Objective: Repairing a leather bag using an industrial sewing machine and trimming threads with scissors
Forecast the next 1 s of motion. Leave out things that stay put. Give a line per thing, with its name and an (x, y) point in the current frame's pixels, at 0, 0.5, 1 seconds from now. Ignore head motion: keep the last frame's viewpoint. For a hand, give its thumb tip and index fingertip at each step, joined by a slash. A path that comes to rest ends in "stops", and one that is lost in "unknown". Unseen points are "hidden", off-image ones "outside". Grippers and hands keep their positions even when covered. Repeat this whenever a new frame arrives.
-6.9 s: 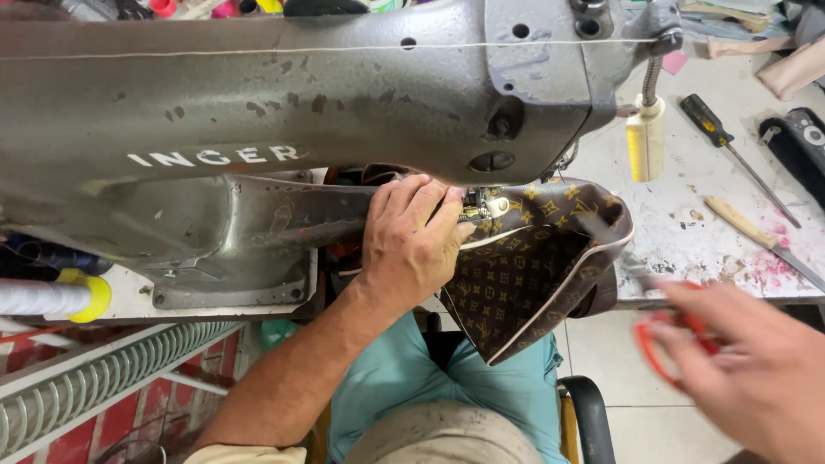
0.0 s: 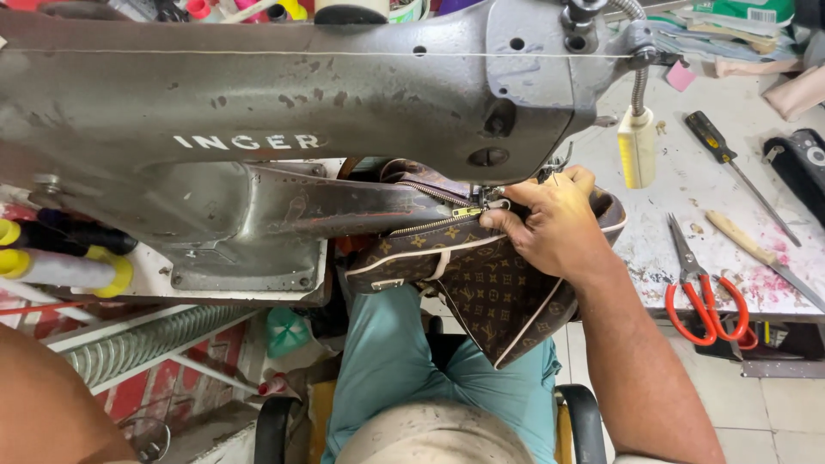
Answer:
right hand: (481, 220)/(503, 210) (495, 218)/(491, 194) (484, 220)/(501, 192)

